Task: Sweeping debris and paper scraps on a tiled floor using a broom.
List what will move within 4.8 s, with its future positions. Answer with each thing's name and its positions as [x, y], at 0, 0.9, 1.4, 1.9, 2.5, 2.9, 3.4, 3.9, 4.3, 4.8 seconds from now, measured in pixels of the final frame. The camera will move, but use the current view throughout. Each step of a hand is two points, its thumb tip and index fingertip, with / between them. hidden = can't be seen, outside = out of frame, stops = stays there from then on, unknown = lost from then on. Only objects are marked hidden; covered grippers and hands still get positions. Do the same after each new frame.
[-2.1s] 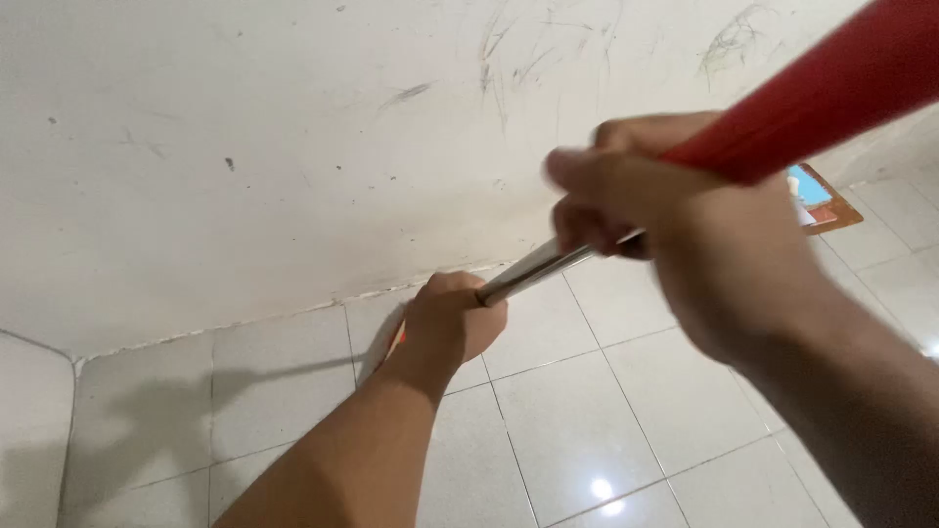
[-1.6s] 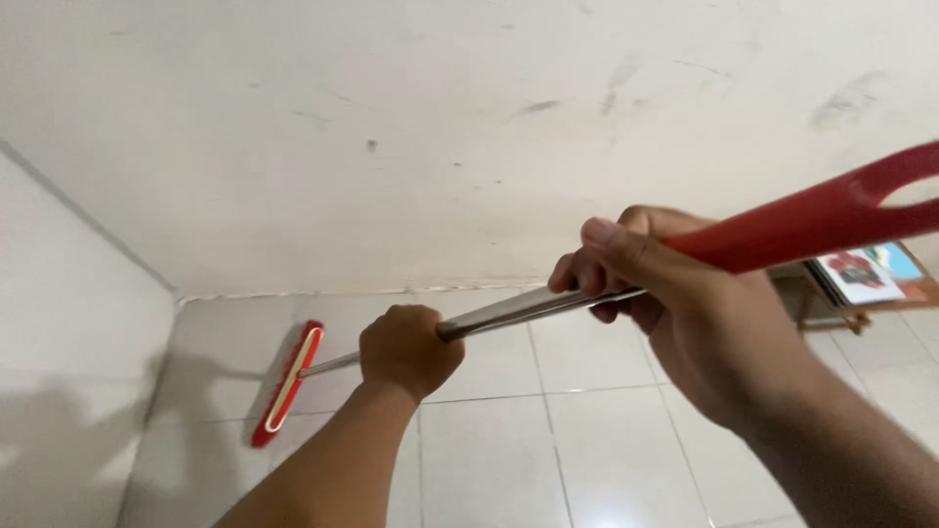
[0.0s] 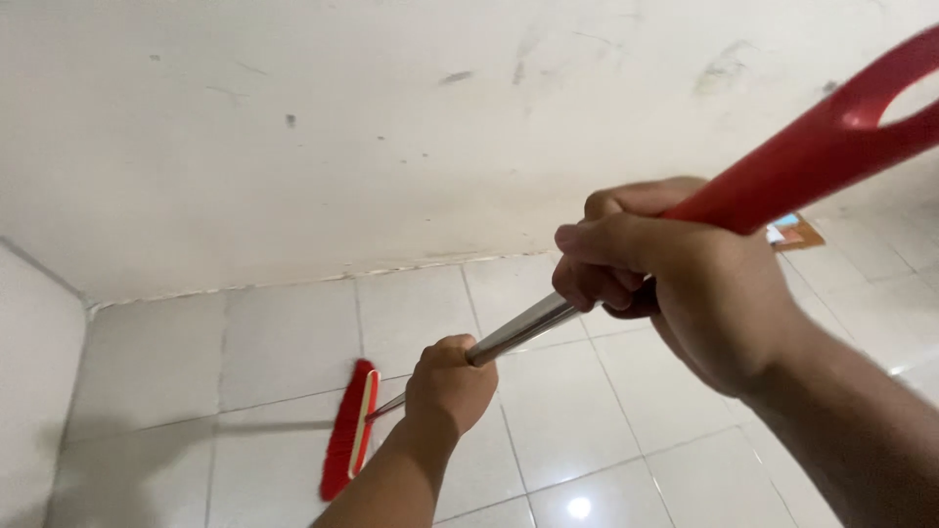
red broom with metal handle: [489, 348] [437, 249] [310, 298] [255, 311] [244, 361] [389, 348] [602, 327] [765, 335] [816, 333] [694, 347]
left hand: [484, 352]/[479, 379] [430, 269]/[426, 284] [297, 316]/[285, 339] [242, 328]/[232, 348] [265, 374]/[245, 391] [394, 359]/[381, 374] [573, 339]/[553, 358] [711, 355]/[699, 374] [767, 338]/[751, 363] [643, 363]/[633, 379]

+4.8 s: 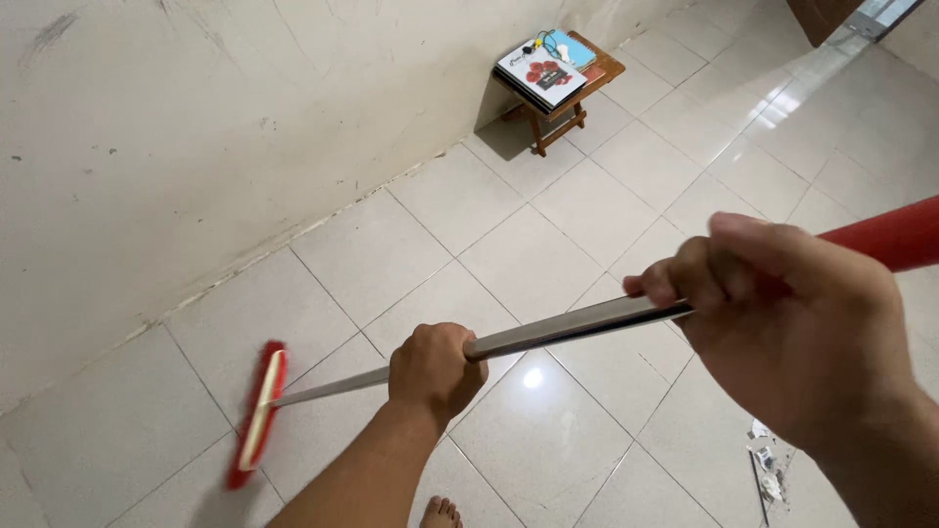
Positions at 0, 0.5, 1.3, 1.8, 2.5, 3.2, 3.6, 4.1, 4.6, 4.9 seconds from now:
red broom with metal handle: [489, 346] [624, 293] [495, 208] [289, 179] [364, 166] [388, 146] [378, 182] [482, 190] [454, 172] [394, 211]
left hand: [467, 349]/[460, 376] [599, 304]/[590, 336] [484, 238]/[473, 260] [317, 219]/[303, 247] [378, 215]/[364, 227] [396, 193]/[384, 203] [385, 227]/[375, 234] [481, 234]/[462, 253] [449, 206]/[437, 207] [391, 241]/[383, 245]
right hand: [733, 211]/[752, 264] outside [773, 13]/[797, 104] outside/[411, 27] [445, 45]/[455, 82] [461, 54]/[455, 88] [428, 102]/[426, 142] [590, 75]/[578, 111] [563, 90]/[545, 126] [424, 167]/[428, 201]

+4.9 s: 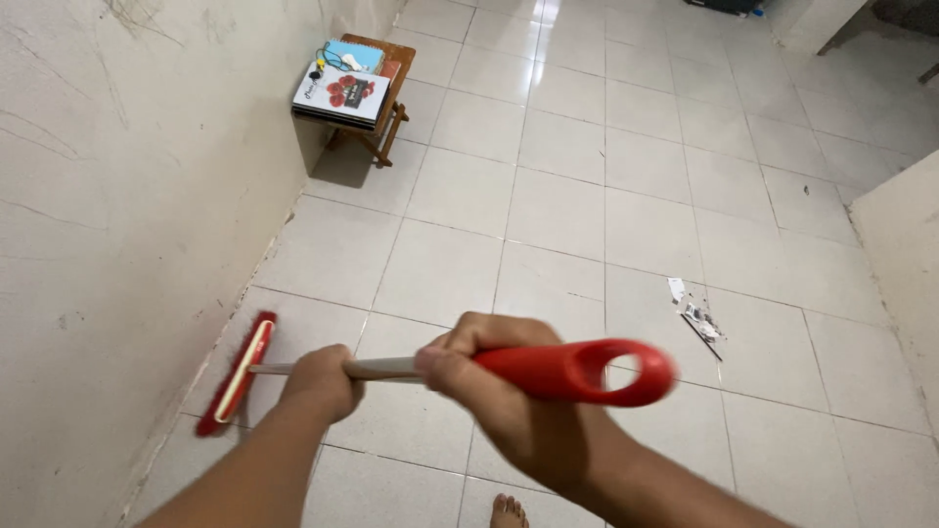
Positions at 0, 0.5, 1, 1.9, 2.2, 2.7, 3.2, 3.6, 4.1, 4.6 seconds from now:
red broom with metal handle: [367, 370] [435, 344] [315, 344] [388, 339] [502, 318] [652, 289] [539, 350] [526, 367] [620, 303] [700, 263]
left hand: [358, 374]/[350, 382] [440, 350]/[429, 380] [343, 346]/[332, 369] [392, 360]/[389, 373] [478, 334]/[476, 358] [598, 309]/[591, 332] [505, 370]/[493, 386] [497, 379]/[494, 403] [584, 330]/[573, 348] [660, 297]/[648, 313]
right hand: [424, 363]/[448, 394] [538, 211]/[547, 284] [394, 221]/[424, 270] [454, 259]/[492, 321] [607, 233]/[635, 291] [847, 171]/[873, 221] [731, 241]/[718, 295] [671, 290]/[686, 326] [788, 203]/[831, 235] [901, 150]/outside

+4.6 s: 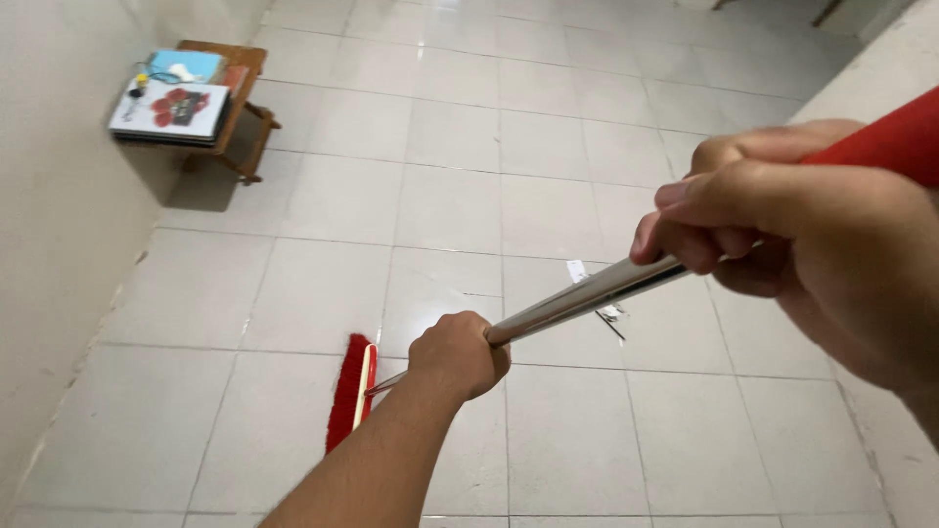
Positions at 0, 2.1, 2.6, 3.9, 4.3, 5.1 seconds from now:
red broom with metal handle: [508, 330] [575, 312] [513, 314] [236, 265] [146, 225] [124, 189]
left hand: [499, 351]/[488, 370] [554, 325]/[527, 339] [463, 323]/[440, 340] [256, 302]/[228, 319] [189, 275]/[160, 290] [169, 242]/[155, 254]

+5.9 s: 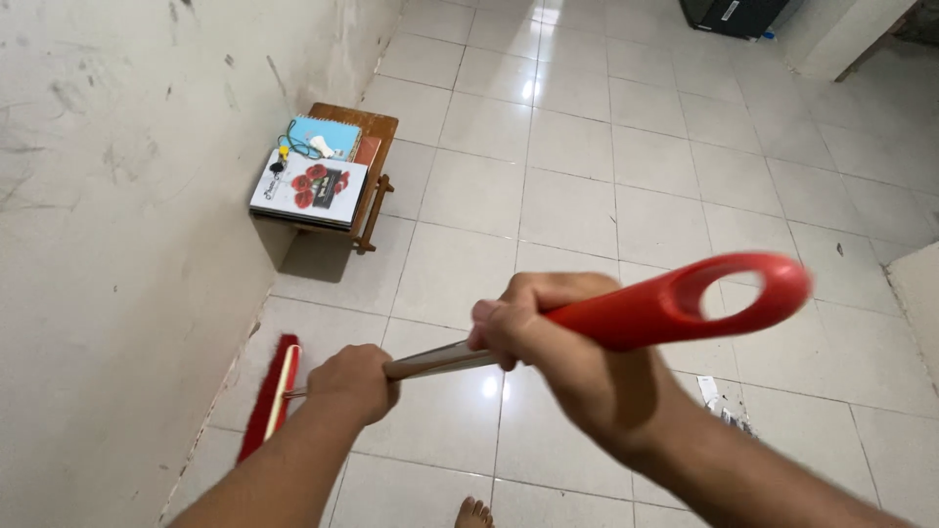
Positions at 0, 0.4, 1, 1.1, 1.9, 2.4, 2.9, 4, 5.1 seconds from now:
red broom with metal handle: [405, 367] [535, 313] [522, 221] [493, 201] [428, 190] [542, 203] [648, 194] [717, 257] [588, 293]
left hand: [388, 385]/[379, 400] [509, 335]/[496, 357] [500, 264]/[493, 278] [478, 248]/[470, 259] [423, 234]/[417, 242] [525, 254]/[517, 265] [622, 237]/[608, 235] [697, 295]/[672, 308] [561, 315]/[545, 332]
right hand: [483, 313]/[512, 364] [682, 192]/[702, 267] [697, 43]/[743, 88] [645, 44]/[687, 81] [485, 77]/[505, 116] [647, 70]/[675, 105] [903, 42]/[897, 93] [909, 158]/[912, 211] [730, 241]/[726, 263]

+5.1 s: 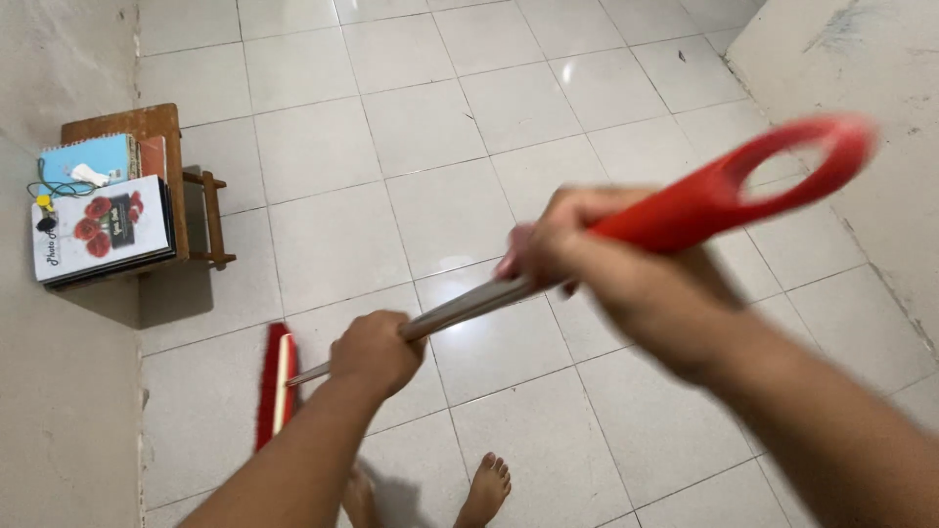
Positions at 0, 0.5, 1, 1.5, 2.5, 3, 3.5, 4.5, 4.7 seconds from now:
red broom with metal handle: [421, 326] [553, 278] [484, 337] [390, 403] [718, 289] [770, 240] [616, 346] outside outside
left hand: [420, 331]/[412, 358] [540, 295]/[530, 322] [475, 324]/[463, 366] [387, 389]/[377, 420] [659, 306]/[650, 325] [752, 266]/[745, 289] [605, 353]/[592, 388] outside [467, 512]/outside
right hand: [535, 238]/[542, 270] [821, 76]/[906, 136] [825, 178]/[873, 256] [566, 335]/[593, 371] outside unknown

